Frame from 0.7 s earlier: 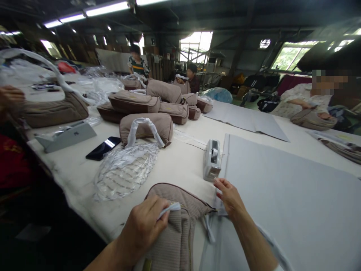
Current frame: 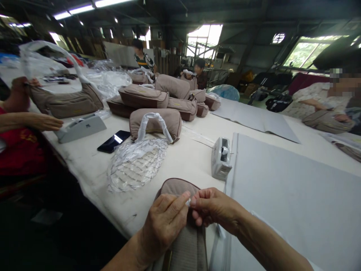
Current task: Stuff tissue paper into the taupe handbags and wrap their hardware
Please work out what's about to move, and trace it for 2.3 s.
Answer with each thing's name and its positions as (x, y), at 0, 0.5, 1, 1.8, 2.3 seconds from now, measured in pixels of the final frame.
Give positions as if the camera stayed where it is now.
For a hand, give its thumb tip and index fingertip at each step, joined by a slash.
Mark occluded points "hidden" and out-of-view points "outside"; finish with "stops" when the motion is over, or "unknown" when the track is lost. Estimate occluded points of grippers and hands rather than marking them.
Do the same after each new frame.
taupe handbag with wrapped handle: (180, 230) (183, 237) (182, 243) (179, 247) (178, 244)
small white wrapping paper strip: (188, 202) (188, 204) (182, 211) (175, 208) (170, 215)
left hand: (185, 210)/(190, 208) (184, 206)/(187, 209) (186, 212)/(183, 219) (182, 205)/(173, 214) (178, 205)/(175, 215)
right hand: (189, 201)/(194, 207) (194, 217)/(193, 206) (187, 217)/(190, 200) (184, 215)/(179, 204) (182, 213)/(181, 214)

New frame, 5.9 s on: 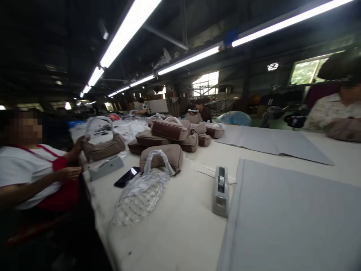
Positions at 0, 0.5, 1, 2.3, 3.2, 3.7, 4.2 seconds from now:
taupe handbag with wrapped handle: hidden hidden outside outside (148, 255) (172, 270) outside
coiled dark strap: hidden hidden outside (201, 248) (203, 209) stops
large gray tissue paper sheet: (296, 222) (296, 222) (296, 222) (296, 222) (296, 222) (296, 222) outside

